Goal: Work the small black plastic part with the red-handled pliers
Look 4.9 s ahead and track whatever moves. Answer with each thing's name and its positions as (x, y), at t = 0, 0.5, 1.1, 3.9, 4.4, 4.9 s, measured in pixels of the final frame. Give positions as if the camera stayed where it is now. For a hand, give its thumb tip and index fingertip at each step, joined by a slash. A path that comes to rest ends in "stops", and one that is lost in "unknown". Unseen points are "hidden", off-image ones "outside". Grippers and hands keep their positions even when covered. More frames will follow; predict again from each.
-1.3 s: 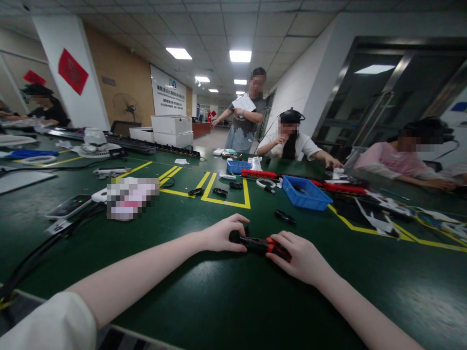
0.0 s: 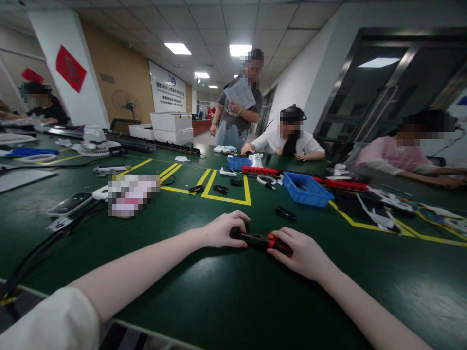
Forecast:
red-handled needle-nose pliers: (268, 241) (267, 240) (270, 242) hidden (276, 245) (287, 243)
left hand: (246, 248)/(243, 237) (246, 248)/(243, 238) (246, 248)/(243, 237) (244, 237)/(254, 231) (246, 235)/(249, 237) (250, 237)/(255, 235)

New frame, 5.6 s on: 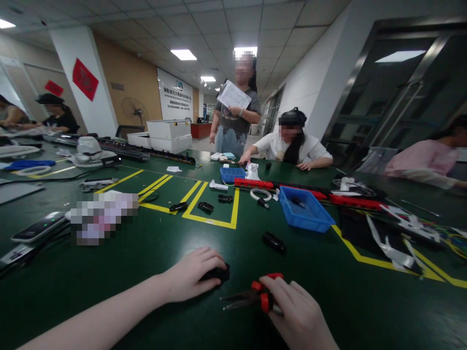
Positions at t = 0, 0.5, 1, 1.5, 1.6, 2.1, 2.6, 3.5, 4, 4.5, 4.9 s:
red-handled needle-nose pliers: (256, 297) (253, 293) (254, 292) (253, 282) (253, 280) (254, 281) (253, 273) (252, 278) (250, 271) (253, 274) (255, 277)
small black plastic part: (216, 274) (215, 274) (216, 273) (214, 273) (215, 272) (213, 271) (213, 272) (211, 271) (209, 267) (209, 270) (209, 273)
left hand: (217, 282)/(227, 272) (217, 283)/(226, 272) (217, 283)/(226, 272) (217, 282)/(226, 271) (216, 282)/(225, 271) (216, 283)/(224, 268) (216, 284)/(223, 272) (216, 283)/(222, 271) (217, 283)/(219, 266) (216, 288)/(219, 270) (217, 292)/(219, 272)
right hand: (270, 295)/(256, 282) (261, 294)/(251, 271) (258, 298)/(253, 266) (261, 294)/(257, 259) (260, 294)/(257, 261) (263, 291)/(262, 263) (261, 284)/(262, 258) (260, 287)/(261, 262) (260, 283)/(258, 260) (267, 280)/(260, 260) (264, 286)/(259, 265)

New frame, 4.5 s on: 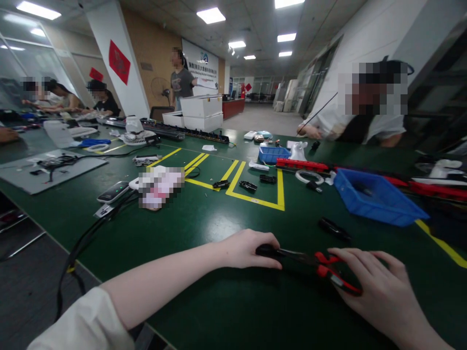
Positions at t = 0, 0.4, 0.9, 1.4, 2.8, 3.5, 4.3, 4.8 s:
red-handled needle-nose pliers: (317, 263) (317, 266) (317, 265) (325, 261) stops
small black plastic part: (269, 252) (269, 254) (272, 253) (282, 250) (288, 245) stops
left hand: (282, 271)/(280, 253) (281, 274)/(279, 254) (284, 273)/(283, 247) (299, 268)/(296, 246) (304, 262)/(294, 246) (302, 265)/(297, 247) (302, 264)/(296, 247) (301, 262)/(300, 246)
right hand: (336, 272)/(328, 250) (331, 277)/(323, 255) (328, 275)/(323, 254) (339, 271)/(337, 249) (343, 269)/(338, 247) (342, 270)/(335, 253) (343, 269)/(337, 249) (342, 272)/(336, 253)

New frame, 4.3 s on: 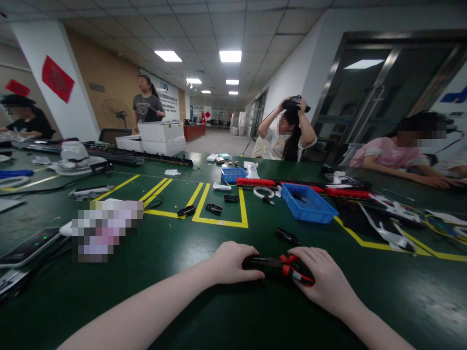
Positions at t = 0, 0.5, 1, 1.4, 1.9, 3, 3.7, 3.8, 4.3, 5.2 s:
right hand: (295, 271)/(287, 253) (295, 274)/(288, 257) (288, 276)/(286, 256) (289, 275)/(287, 255) (288, 277)/(285, 255) (289, 280)/(287, 258) (288, 280)/(286, 257) (288, 279)/(286, 256) (287, 278)/(285, 258) (291, 275)/(285, 254)

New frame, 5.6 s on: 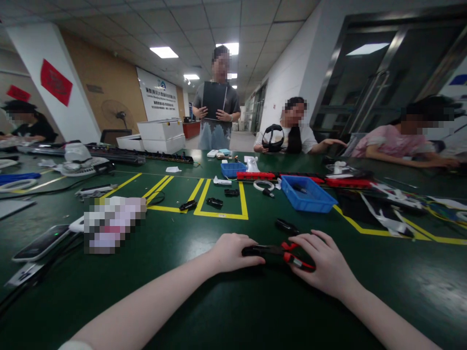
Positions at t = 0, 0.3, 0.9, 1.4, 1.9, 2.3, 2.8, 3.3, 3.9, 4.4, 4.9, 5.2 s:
left hand: (264, 262)/(261, 249) (264, 262)/(260, 249) (263, 259)/(262, 237) (260, 257)/(264, 234) (261, 255)/(263, 237) (261, 254)/(260, 240) (260, 255)/(260, 239) (261, 257)/(261, 241) (259, 253)/(263, 242) (261, 262)/(264, 247) (261, 261)/(267, 244) (261, 260)/(265, 242)

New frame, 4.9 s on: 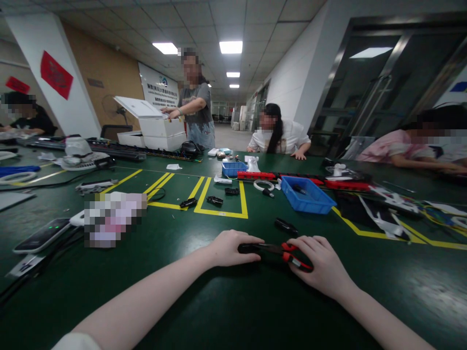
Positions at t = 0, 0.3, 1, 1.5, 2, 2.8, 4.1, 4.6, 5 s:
left hand: (260, 259)/(267, 242) (260, 258)/(265, 241) (255, 254)/(261, 241) (256, 256)/(261, 241) (258, 254)/(261, 240) (254, 246)/(255, 241) (253, 251)/(257, 241) stops

